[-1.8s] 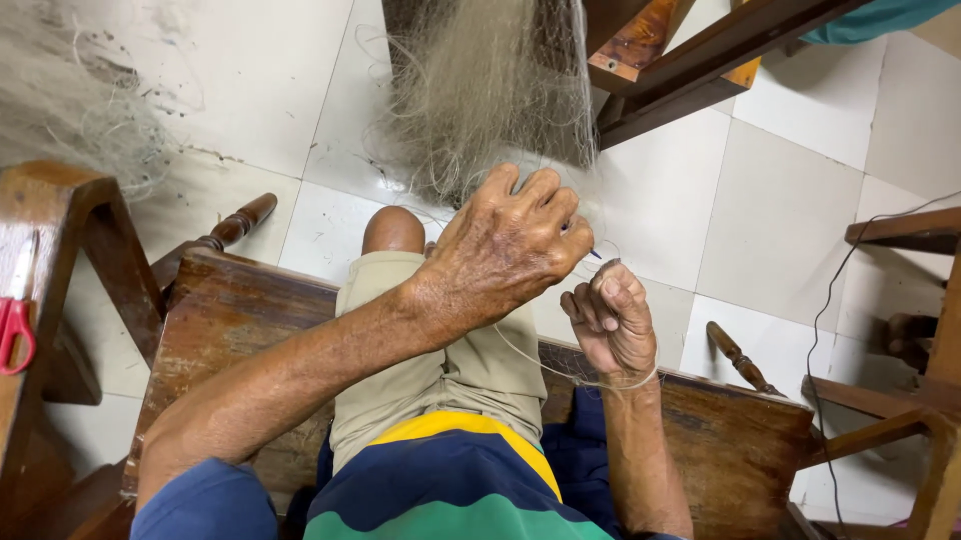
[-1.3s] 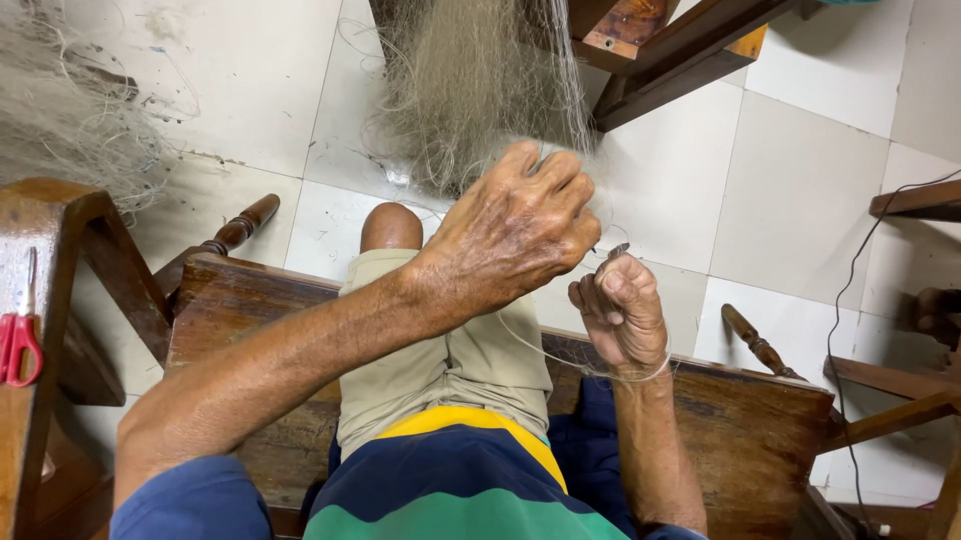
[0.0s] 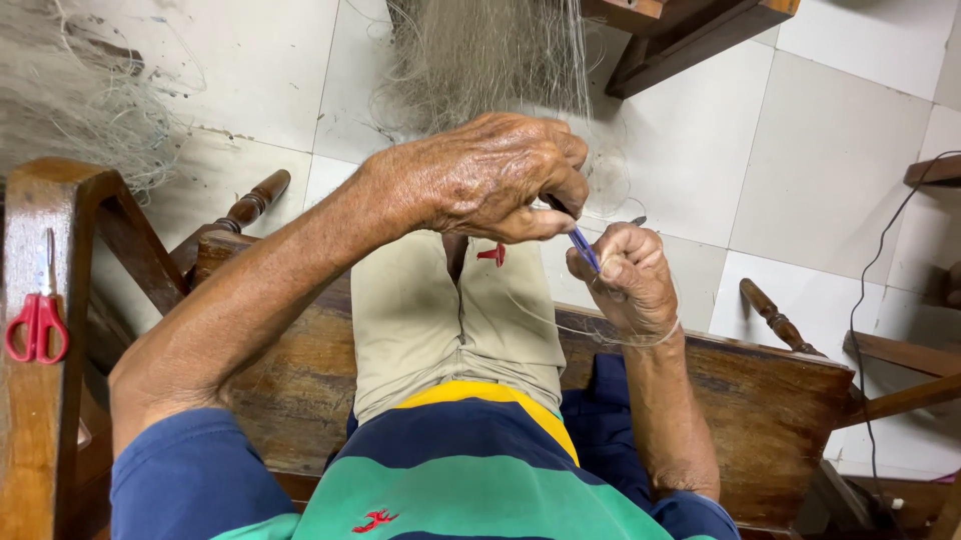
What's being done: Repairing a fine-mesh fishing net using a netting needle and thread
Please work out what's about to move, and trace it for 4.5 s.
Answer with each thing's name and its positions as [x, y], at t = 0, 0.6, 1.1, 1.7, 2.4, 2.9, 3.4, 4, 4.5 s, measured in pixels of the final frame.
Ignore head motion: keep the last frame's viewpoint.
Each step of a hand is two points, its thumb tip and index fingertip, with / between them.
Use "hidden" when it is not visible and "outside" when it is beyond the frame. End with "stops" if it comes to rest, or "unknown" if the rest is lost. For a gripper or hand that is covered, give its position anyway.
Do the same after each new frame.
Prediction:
blue netting needle: [578, 243] [598, 273] [600, 282] [594, 332] [596, 499] [547, 362] [515, 382] [551, 402] hidden
fine-mesh fishing net: [493, 67] [489, 64] [478, 49] [483, 55] [490, 100] [487, 102] [484, 106] [473, 103] [470, 107]
left hand: [559, 219]/[558, 220] [580, 245]/[580, 230] [614, 301]/[606, 264] [611, 367]/[618, 364] [615, 469]/[606, 467] [550, 378]/[556, 367] [540, 380]/[549, 364] [553, 404]/[562, 397] [549, 410]/[548, 423]
right hand: [604, 267]/[604, 270] [595, 253]/[571, 237] [576, 256]/[576, 259] [584, 264]/[582, 274] [587, 261]/[589, 268] [582, 254]/[584, 263] [566, 243]/[565, 249] [561, 261]/[563, 269] [557, 262]/[559, 272]

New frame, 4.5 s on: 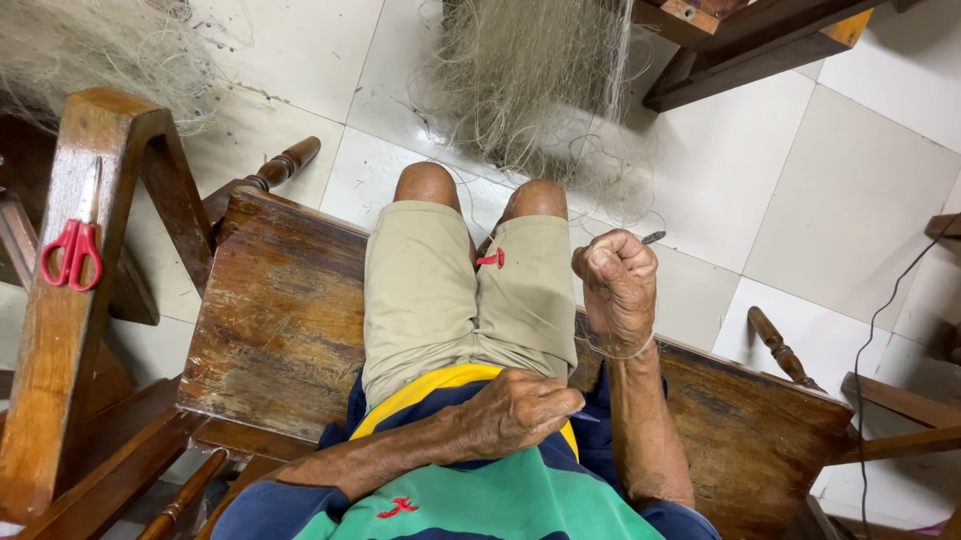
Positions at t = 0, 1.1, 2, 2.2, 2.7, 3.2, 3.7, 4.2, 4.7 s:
blue netting needle: hidden [565, 411] [506, 356] [494, 342] [529, 195] [568, 205] [515, 214] [508, 222] [481, 223]
fine-mesh fishing net: [533, 87] [536, 85] [552, 86] [553, 85] [558, 75] [559, 68] [545, 66] [534, 66] [531, 67]
left hand: [566, 399]/[565, 411] [555, 397]/[551, 408] [518, 358]/[524, 343] [512, 343]/[524, 326] [555, 202]/[570, 184] [599, 214]/[598, 216] [550, 219]/[547, 221] [546, 229]/[546, 229] [517, 225]/[521, 222]
right hand: [596, 254]/[596, 264] [598, 238]/[603, 245] [693, 258]/[627, 222] [684, 243]/[630, 221] [694, 251]/[637, 234] [690, 242]/[637, 229] [645, 233]/[625, 220] [614, 225]/[599, 216] [577, 231]/[573, 226]

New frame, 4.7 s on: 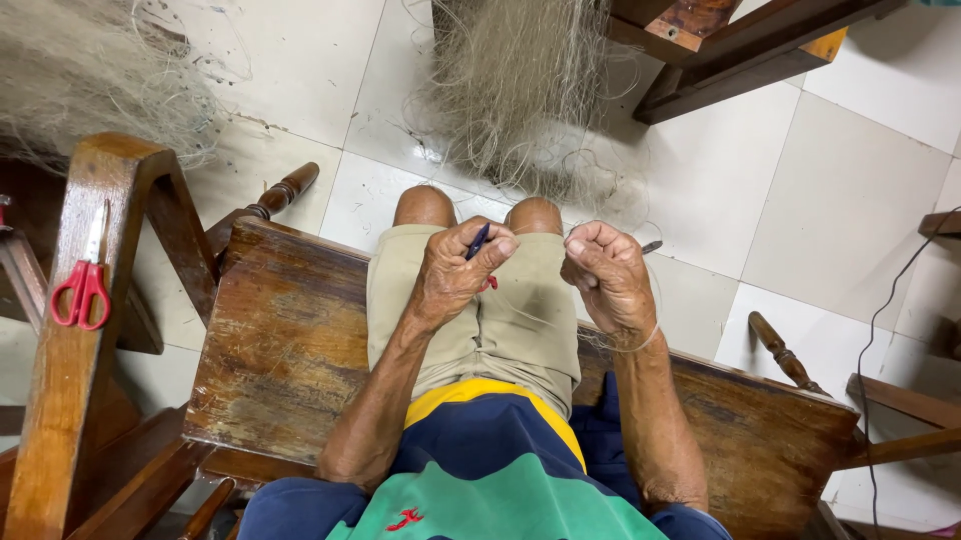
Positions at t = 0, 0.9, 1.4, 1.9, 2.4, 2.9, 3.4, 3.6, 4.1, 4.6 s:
blue netting needle: [476, 241] [485, 229] [618, 216] [626, 205] [614, 150] [611, 196] [611, 224] [611, 236] [628, 269] [601, 264]
fine-mesh fishing net: [518, 90] [533, 87] [541, 79] [547, 76] [543, 71] [541, 73] [538, 74] [534, 75] [543, 76] [532, 82]
left hand: [512, 242]/[514, 239] [483, 245]/[493, 213] [586, 208]/[614, 200] [633, 208]/[629, 218] [643, 225]/[629, 230] [629, 219]/[614, 230] [623, 219]/[610, 231] [613, 213]/[607, 231] [639, 291]/[644, 252] [639, 301]/[639, 306]
right hand: [570, 245]/[566, 241] [616, 246]/[613, 253] [633, 250]/[633, 254] [641, 254]/[640, 258] [632, 260]/[636, 262] [634, 259]/[634, 263] [627, 264]/[628, 270] [622, 263]/[627, 269] [636, 267]/[618, 261] [633, 271]/[622, 273]

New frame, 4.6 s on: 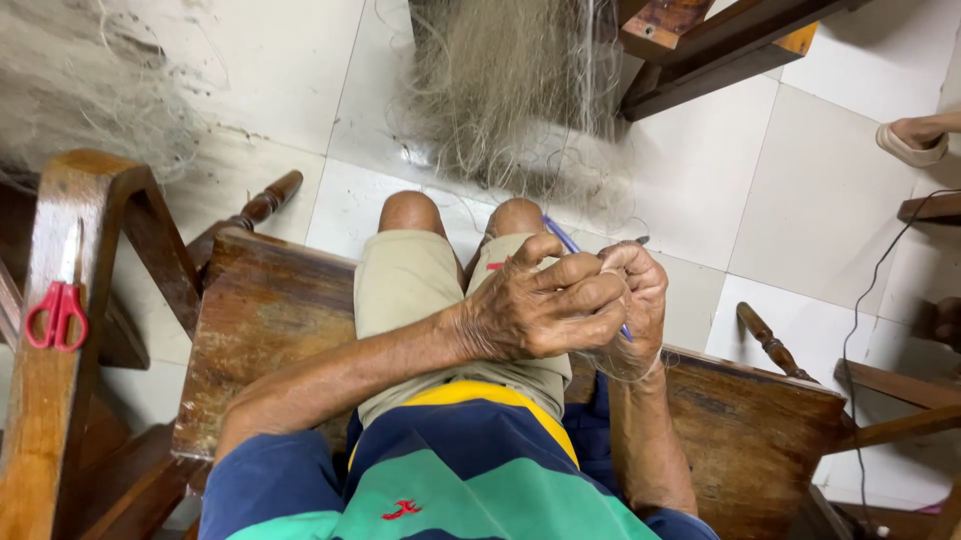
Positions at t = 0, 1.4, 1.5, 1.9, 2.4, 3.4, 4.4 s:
blue netting needle: [583, 270] [594, 301] [592, 333] [578, 436] [548, 504] [481, 394] [513, 442]
fine-mesh fishing net: [508, 90] [508, 100] [506, 98] [501, 104] [502, 111] [503, 115] [493, 96]
left hand: [620, 306]/[621, 310] [601, 346]/[602, 352] [596, 390]/[599, 389] [576, 423]/[578, 420] [555, 471]/[547, 476] [504, 393]/[508, 391] [520, 441]/[520, 432]
right hand: [616, 274]/[605, 276] [604, 268]/[599, 267] [601, 267]/[598, 270] [586, 281]/[589, 281] [592, 279]/[583, 275] [583, 270]/[574, 270] [557, 270]/[561, 282]

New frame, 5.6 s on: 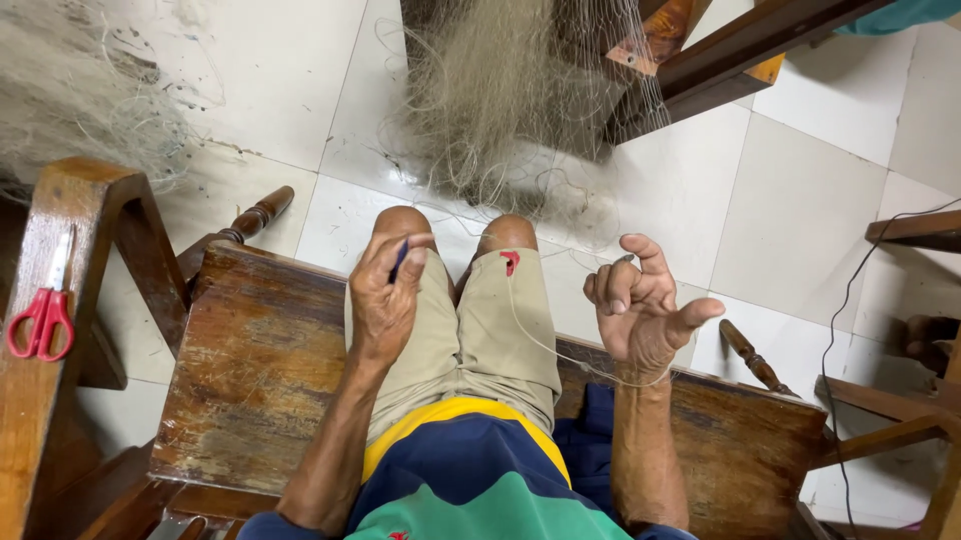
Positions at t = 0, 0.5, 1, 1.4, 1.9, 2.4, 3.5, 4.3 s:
blue netting needle: [399, 258] [566, 222] [498, 248] [493, 252] [468, 245] [452, 245] [459, 243] [480, 233]
fine-mesh fishing net: [518, 93] [529, 78] [525, 85] [522, 89] [516, 90] [513, 80] [492, 47] [504, 69]
left hand: [421, 251]/[432, 235] [575, 224]/[590, 214] [500, 253]/[498, 250] [493, 256]/[504, 241] [477, 248]/[489, 238] [460, 247]/[463, 236] [462, 248]/[474, 231] [487, 236]/[503, 218]
right hand: [726, 310]/[627, 236] [757, 325]/[625, 256] [757, 304]/[630, 246] [768, 302]/[640, 258] [772, 290]/[637, 257] [778, 287]/[650, 230] [760, 295]/[646, 193] [784, 299]/[668, 197]

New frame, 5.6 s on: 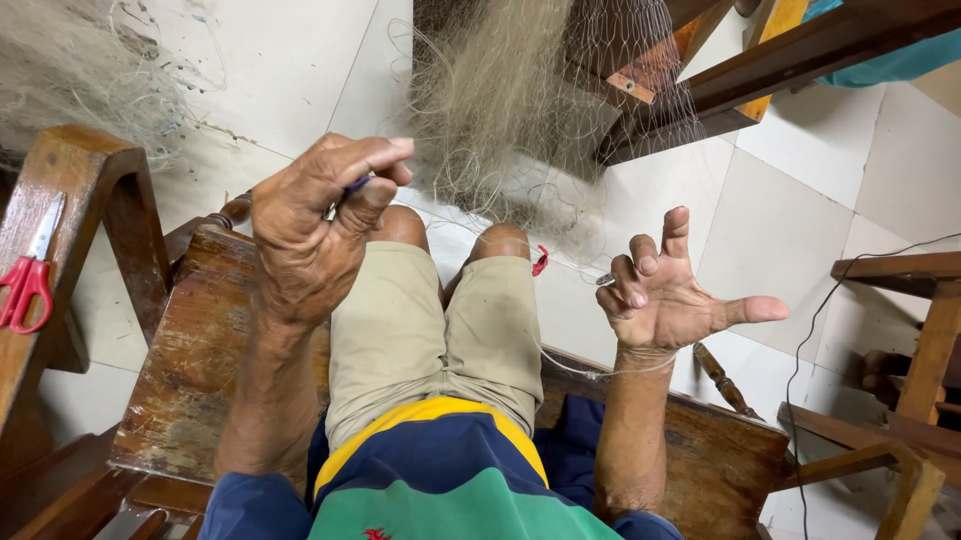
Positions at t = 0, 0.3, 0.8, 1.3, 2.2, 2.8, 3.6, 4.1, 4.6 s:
blue netting needle: [359, 183] [352, 178] [563, 188] [589, 189] [620, 225] [641, 253] [642, 429] [591, 441] [584, 420]
fine-mesh fishing net: [526, 98] [521, 96] [524, 81] [528, 78] [531, 83] [533, 87] [525, 91] [518, 95] [510, 100]
left hand: [390, 184]/[404, 145] [384, 182]/[386, 137] [526, 173]/[553, 171] [579, 172]/[591, 174] [609, 195]/[607, 212] [629, 235]/[668, 240] [659, 405]/[667, 424] [611, 456]/[632, 442] [607, 431]/[622, 417]
right hand: [787, 313]/[677, 214] [784, 312]/[675, 220] [801, 323]/[688, 233] [806, 325]/[687, 236] [809, 323]/[688, 233] [787, 311]/[674, 225] [763, 306]/[652, 231] [745, 289]/[627, 221] [711, 267]/[598, 228]

